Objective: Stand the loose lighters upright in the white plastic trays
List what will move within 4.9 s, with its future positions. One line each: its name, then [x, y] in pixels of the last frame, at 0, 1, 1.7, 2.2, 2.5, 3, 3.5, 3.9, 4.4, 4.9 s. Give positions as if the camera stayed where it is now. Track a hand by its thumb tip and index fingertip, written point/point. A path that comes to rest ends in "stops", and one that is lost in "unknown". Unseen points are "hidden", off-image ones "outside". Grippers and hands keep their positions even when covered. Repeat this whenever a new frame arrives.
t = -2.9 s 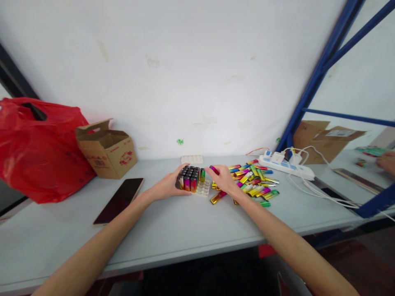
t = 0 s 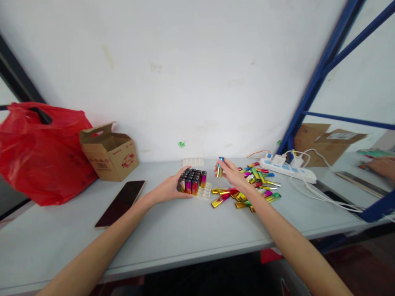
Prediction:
blue and gold lighter: [220, 167] [218, 168] [204, 182] stops
green and gold lighter: hidden hidden hidden hidden [260, 208] [261, 209] [258, 171] [220, 159] [217, 175] [214, 174]
right hand: [217, 160]/[218, 167] [217, 159]/[210, 168] [201, 181]/[204, 179] [201, 180]/[201, 176] [237, 154]/[234, 158] [267, 211]/[260, 205] [260, 174]/[255, 171] [217, 150]/[217, 155] [213, 165]/[218, 179] [210, 168]/[210, 172]

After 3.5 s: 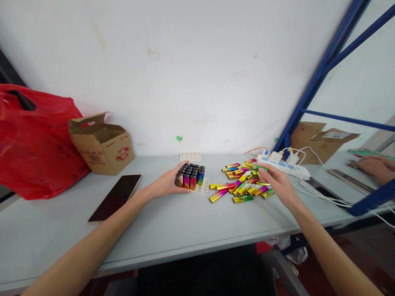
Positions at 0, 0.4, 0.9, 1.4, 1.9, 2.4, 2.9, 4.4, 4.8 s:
green and gold lighter: [257, 167] [220, 154] [216, 170] [214, 169] [205, 178] stops
right hand: [259, 170]/[253, 167] [217, 145]/[216, 150] [212, 160]/[217, 175] [210, 163]/[209, 167] [202, 175]/[207, 174] [198, 178]/[208, 181] [252, 187]/[247, 183] [214, 161]/[221, 175] [218, 156]/[212, 170]

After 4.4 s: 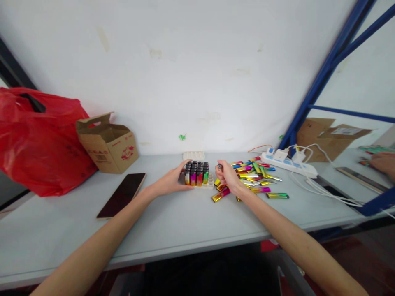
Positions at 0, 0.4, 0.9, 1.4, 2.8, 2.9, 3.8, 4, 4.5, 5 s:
silver and gold lighter: [220, 169] [220, 165] [211, 175] [205, 179] stops
purple and gold lighter: hidden hidden hidden hidden [238, 157] [234, 156] [221, 170] [220, 167] [213, 170] [211, 172]
right hand: [216, 159]/[224, 173] [220, 154]/[215, 169] [208, 170]/[209, 172] [204, 178]/[206, 176] [235, 157]/[234, 158] [230, 156]/[230, 158] [213, 166]/[221, 176] [212, 164]/[217, 172] [210, 167]/[214, 173] [211, 173]/[212, 174]

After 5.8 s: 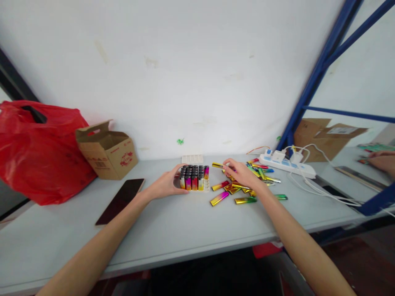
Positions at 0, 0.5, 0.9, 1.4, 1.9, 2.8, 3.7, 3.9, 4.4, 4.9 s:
silver and gold lighter: [221, 167] [221, 163] [220, 169] [215, 169] [208, 178] [206, 175] [206, 175] [206, 175] [206, 175] hidden
red and gold lighter: hidden hidden hidden hidden hidden [220, 168] [219, 172] [220, 170] [210, 176] [208, 177]
right hand: [223, 168]/[222, 168] [216, 162]/[219, 168] [214, 168]/[222, 178] [211, 168]/[217, 176] [208, 176]/[211, 178] [218, 166]/[220, 169] [212, 171]/[220, 180] [211, 168]/[217, 177] [208, 174]/[214, 182] [206, 177]/[208, 178]

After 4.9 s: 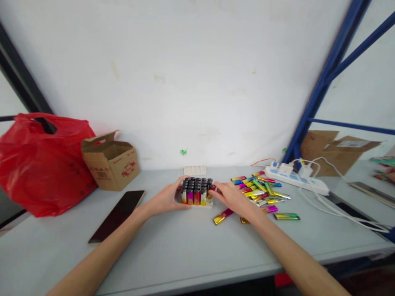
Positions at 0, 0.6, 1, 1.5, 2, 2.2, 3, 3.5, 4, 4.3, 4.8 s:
pink and gold lighter: [223, 216] [224, 216] [218, 193] [224, 187] [226, 188] [225, 188] [221, 188] [213, 194] [213, 194] [211, 195] [210, 197]
right hand: [209, 192]/[211, 192] [223, 223]/[221, 215] [217, 196]/[217, 192] [222, 177]/[219, 181] [217, 185]/[226, 195] [216, 185]/[223, 193] [216, 185]/[216, 189] [211, 195]/[212, 191] [212, 194]/[213, 190] [210, 197]/[210, 191] [225, 180]/[224, 180]

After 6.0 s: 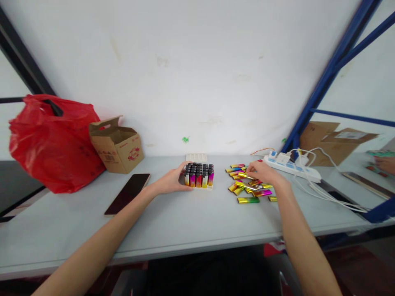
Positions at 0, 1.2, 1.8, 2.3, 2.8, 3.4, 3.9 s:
silver and gold lighter: [246, 175] [226, 169] [218, 170] [217, 178] [210, 179] stops
right hand: [248, 174]/[247, 175] [220, 159]/[222, 168] [211, 170]/[222, 179] [209, 172]/[214, 178] [209, 180]/[208, 177] [209, 180]/[208, 174] [206, 163]/[204, 163]

